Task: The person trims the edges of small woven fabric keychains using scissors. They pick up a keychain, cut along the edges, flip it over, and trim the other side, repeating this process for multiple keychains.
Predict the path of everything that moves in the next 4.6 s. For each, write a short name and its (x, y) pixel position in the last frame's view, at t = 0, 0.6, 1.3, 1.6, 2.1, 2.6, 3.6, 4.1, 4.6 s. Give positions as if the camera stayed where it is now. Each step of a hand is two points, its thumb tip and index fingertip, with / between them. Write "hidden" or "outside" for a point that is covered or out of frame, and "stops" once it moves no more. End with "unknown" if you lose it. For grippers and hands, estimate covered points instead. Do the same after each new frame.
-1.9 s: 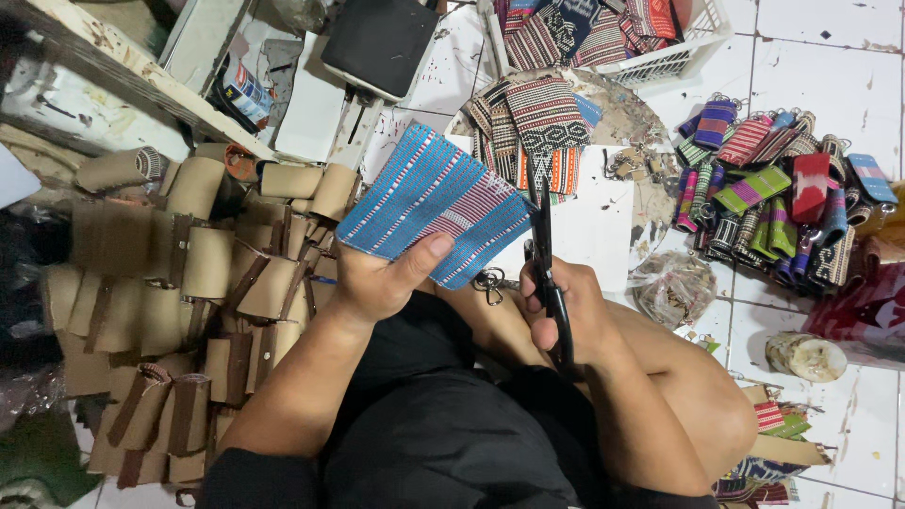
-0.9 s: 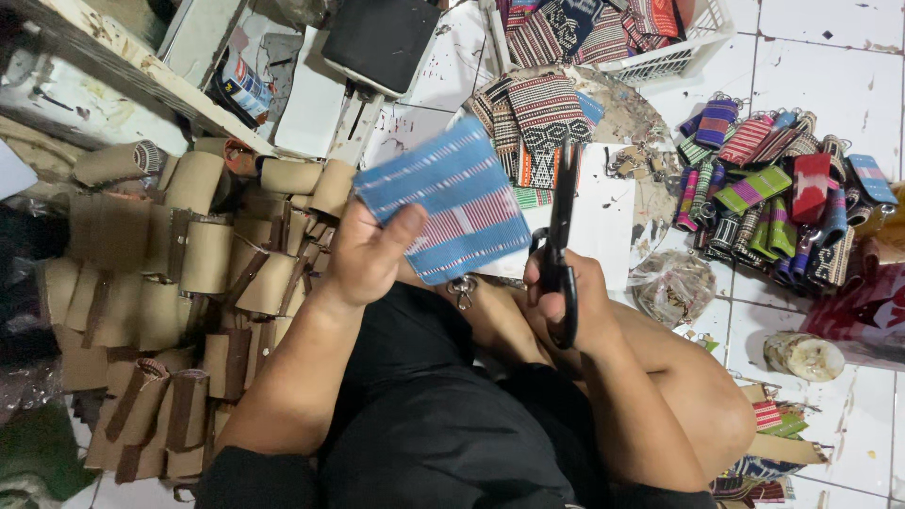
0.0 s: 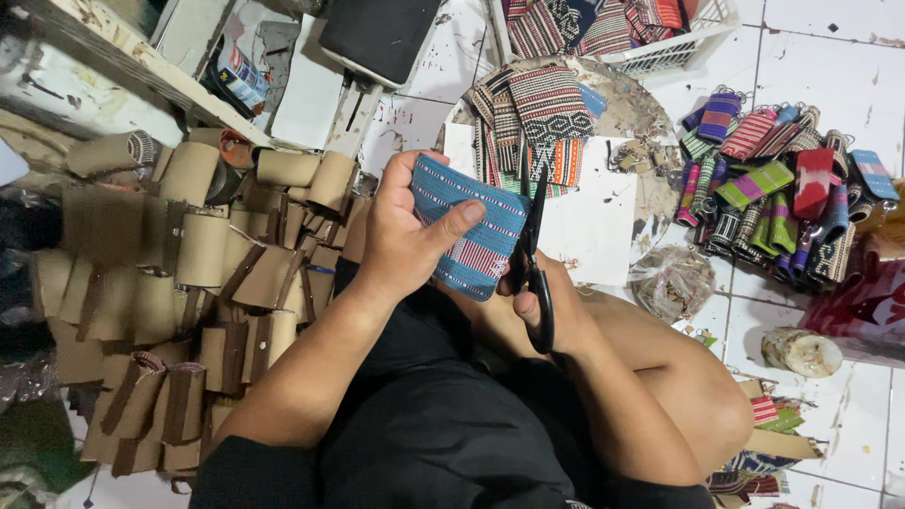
blue woven keychain wallet with pink stripe: (467, 226) (465, 225) (439, 212) (430, 207) (442, 245) (491, 267) (485, 215) (483, 213) (467, 208)
black scissors: (532, 254) (529, 253) (506, 261) (504, 263) (516, 260) (597, 241) (566, 249) (561, 243) (549, 247)
left hand: (481, 207)/(444, 165) (479, 206)/(439, 168) (463, 208)/(415, 143) (460, 209)/(416, 127) (451, 203)/(448, 187) (474, 246)/(472, 228) (450, 226)/(451, 205) (452, 219)/(449, 207) (439, 214)/(440, 203)
right hand: (521, 300)/(501, 276) (523, 299)/(503, 276) (527, 315)/(518, 295) (526, 321)/(522, 300) (535, 306)/(529, 296) (514, 261)/(519, 258) (552, 288)/(517, 262) (548, 290)/(521, 263) (551, 298)/(528, 270)

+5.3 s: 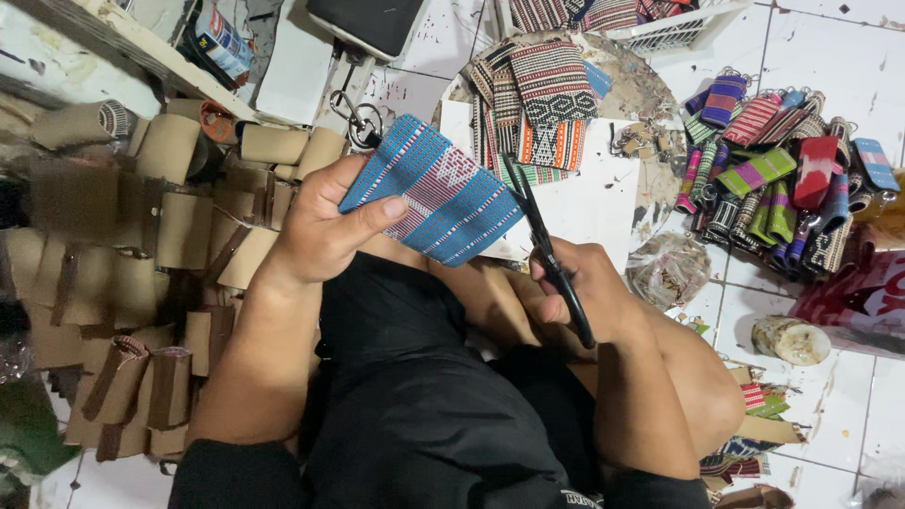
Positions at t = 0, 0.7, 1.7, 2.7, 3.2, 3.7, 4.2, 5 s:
blue woven keychain wallet with pink stripe: (434, 192) (431, 196) (524, 206) (475, 206) (472, 207) (464, 209) (447, 196) (507, 217)
black scissors: (546, 250) (526, 231) (544, 220) stops
left hand: (406, 198)/(404, 188) (405, 208)/(406, 190) (472, 223)/(457, 171) (444, 238)/(492, 167) (392, 196)/(499, 152) (425, 231)/(467, 150) (371, 198)/(456, 131) (490, 209)/(486, 175)
right hand: (541, 316)/(540, 282) (538, 246)/(557, 223) (547, 228)/(545, 214) (504, 247)/(507, 236) (517, 243)/(515, 251) (547, 222)/(540, 221) (521, 248)/(532, 221) (529, 255)/(568, 240)

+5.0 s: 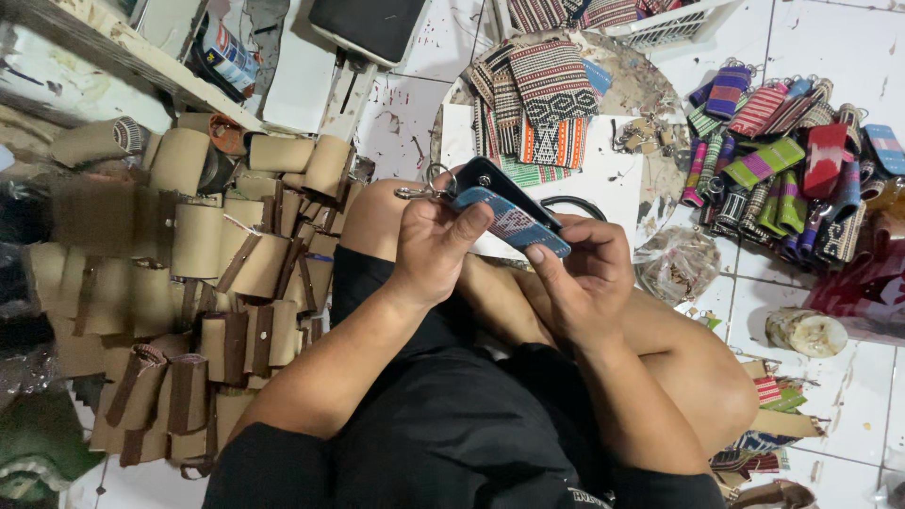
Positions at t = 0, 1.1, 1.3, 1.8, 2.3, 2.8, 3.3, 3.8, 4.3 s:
left hand: (492, 207)/(486, 175) (495, 204)/(491, 197) (497, 199)/(497, 192) (506, 198)/(506, 200) (505, 195)/(504, 191) (501, 195)/(501, 196) (494, 165)/(504, 186) (483, 172)/(479, 202) (480, 153)/(487, 183)
right hand: (532, 252)/(571, 236) (539, 256)/(572, 242) (539, 257)/(572, 243) (543, 259)/(571, 242) (537, 246)/(536, 242) (526, 248)/(528, 247) (540, 243)/(533, 252) (535, 242)/(529, 248) (530, 236)/(520, 248)

